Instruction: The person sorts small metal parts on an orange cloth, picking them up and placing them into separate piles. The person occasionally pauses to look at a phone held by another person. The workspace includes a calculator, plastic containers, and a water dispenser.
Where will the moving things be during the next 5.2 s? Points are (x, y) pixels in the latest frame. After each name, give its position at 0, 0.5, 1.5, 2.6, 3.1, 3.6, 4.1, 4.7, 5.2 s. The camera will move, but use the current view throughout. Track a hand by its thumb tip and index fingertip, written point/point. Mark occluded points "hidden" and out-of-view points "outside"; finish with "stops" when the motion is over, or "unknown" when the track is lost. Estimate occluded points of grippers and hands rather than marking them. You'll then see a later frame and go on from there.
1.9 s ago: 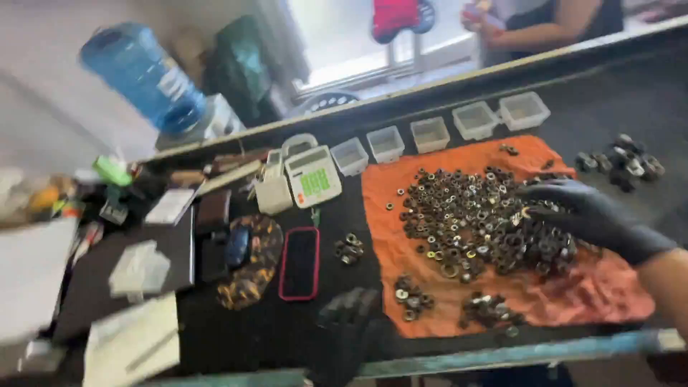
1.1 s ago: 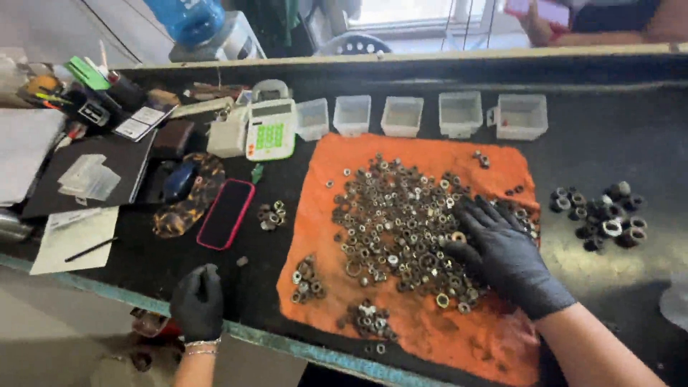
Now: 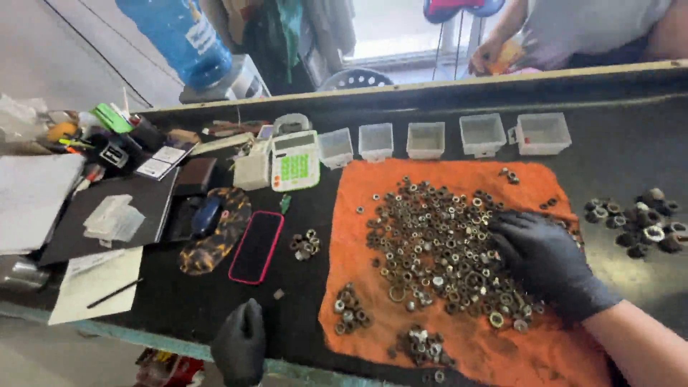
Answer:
silver hex nut: hidden hidden (420, 290) (342, 306) (333, 306) hidden hidden hidden hidden
dark hex nut: hidden hidden hidden hidden hidden hidden hidden (450, 246) (534, 224)
left hand: (252, 304)/(258, 319) (252, 314)/(257, 333) (318, 344)/(320, 329) (342, 311)/(338, 298) (330, 318)/(336, 305) (422, 238)/(439, 232) (433, 236)/(437, 229) (445, 254)/(452, 242) (423, 249)/(429, 229)
right hand: (494, 237)/(489, 225) (481, 214)/(479, 201) (423, 293)/(422, 285) (428, 288)/(420, 274) (463, 250)/(462, 241) (482, 239)/(478, 229) (467, 248)/(466, 231) (457, 262)/(460, 255) (448, 285)/(453, 268)

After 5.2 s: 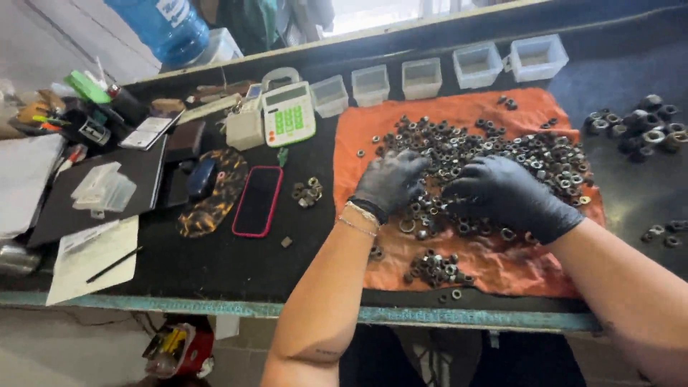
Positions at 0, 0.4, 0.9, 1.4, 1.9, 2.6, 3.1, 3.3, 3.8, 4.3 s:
dark hex nut: (534, 142) (595, 122) (642, 115) hidden hidden hidden hidden hidden hidden hidden
left hand: (422, 187)/(427, 166) (429, 203)/(436, 171) (427, 209)/(422, 187) (408, 192)/(419, 190) (419, 189)/(418, 187) (419, 187)/(421, 187) (430, 196)/(418, 193) (429, 196)/(418, 192) (433, 204)/(420, 193) (423, 200)/(425, 192)
right hand: (452, 210)/(456, 193) (601, 114)/(611, 111) (637, 118)/(646, 107) (544, 138)/(546, 126) (510, 182)/(509, 170) (488, 189)/(486, 176) (645, 112)/(651, 93) (615, 131)/(620, 117) (633, 102)/(633, 95) (492, 180)/(487, 167)

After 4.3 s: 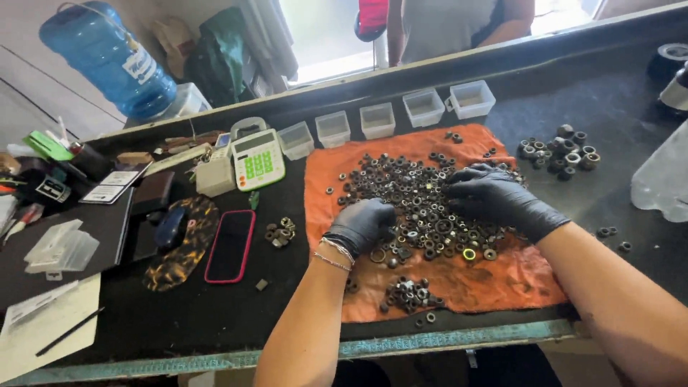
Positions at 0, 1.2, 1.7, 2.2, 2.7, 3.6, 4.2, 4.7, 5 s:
left hand: (390, 231)/(392, 223) (400, 216)/(399, 202) (423, 210)/(417, 201) (339, 286)/(332, 268) (321, 292)/(325, 269) (374, 235)/(373, 227) (322, 298)/(316, 270) (303, 289)/(300, 264) (401, 260)/(403, 230)
right hand: (448, 206)/(442, 195) (432, 199)/(429, 191) (427, 203)/(426, 189) (440, 204)/(441, 201) (441, 205)/(435, 198) (436, 207)/(430, 203) (435, 209)/(427, 205) (439, 205)/(433, 200) (452, 195)/(447, 184)

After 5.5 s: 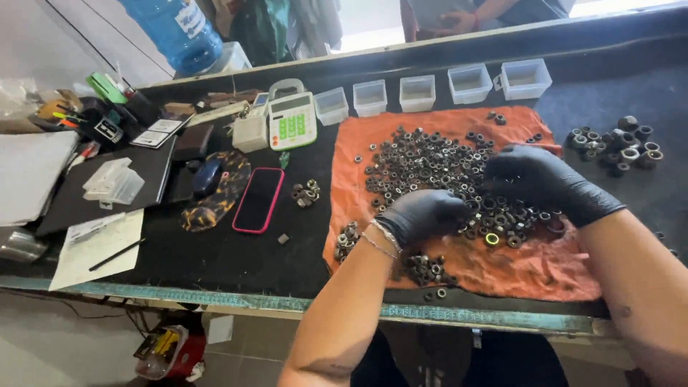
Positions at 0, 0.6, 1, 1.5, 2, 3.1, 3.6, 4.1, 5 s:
dark steel nut: hidden hidden hidden (458, 187) hidden (457, 173) (456, 175) hidden hidden
left hand: (446, 208)/(448, 224) (460, 209)/(459, 207) (470, 217)/(469, 198) (471, 197)/(471, 179) (470, 193)/(472, 178) (467, 179)/(459, 157) (463, 182)/(455, 164) (461, 188)/(461, 178) (460, 196)/(468, 171)
right hand: (484, 189)/(493, 180) (485, 243)/(475, 237) (475, 203)/(471, 196) (466, 202)/(464, 182) (465, 192)/(463, 180) (475, 174)/(470, 165) (468, 180)/(465, 168) (462, 184)/(460, 176) (456, 182)/(449, 186)

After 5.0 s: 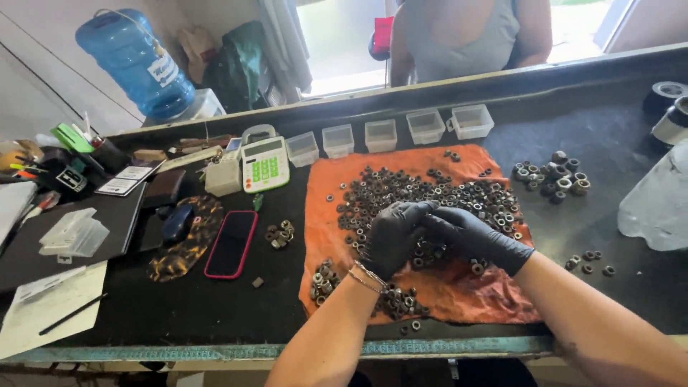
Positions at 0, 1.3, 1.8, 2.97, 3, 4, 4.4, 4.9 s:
left hand: (427, 228)/(431, 205) (413, 231)/(431, 206) (419, 235)/(430, 217) (428, 239)/(427, 229) (428, 239)/(427, 229) (426, 238)/(422, 230) stops
right hand: (422, 216)/(416, 219) (498, 183)/(487, 169) (549, 148)/(546, 139) (493, 178)/(484, 178) (492, 178)/(484, 179) (494, 179)/(489, 171) (506, 173)/(502, 165) (507, 174)/(503, 167)

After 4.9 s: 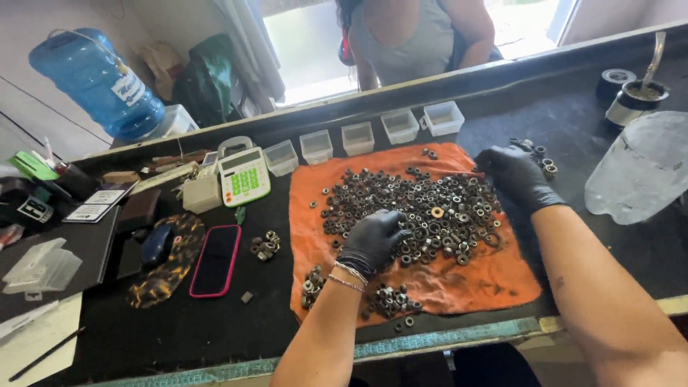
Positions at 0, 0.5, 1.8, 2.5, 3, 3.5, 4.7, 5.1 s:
steel hex nut: hidden hidden (405, 228) (421, 232) (421, 222) (291, 274) hidden hidden
left hand: (407, 233)/(404, 222) (407, 232)/(405, 220) (407, 232)/(406, 224) (417, 234)/(426, 214) (420, 228)/(426, 206) (297, 279)/(289, 265) (317, 308)/(309, 282) (318, 305)/(310, 278)
right hand: (479, 166)/(475, 159) (476, 172)/(476, 169) (575, 251)/(579, 223) (590, 248)/(594, 230) (514, 278)/(512, 257) (496, 278)/(493, 271) (498, 269)/(508, 255) (499, 269)/(500, 253)

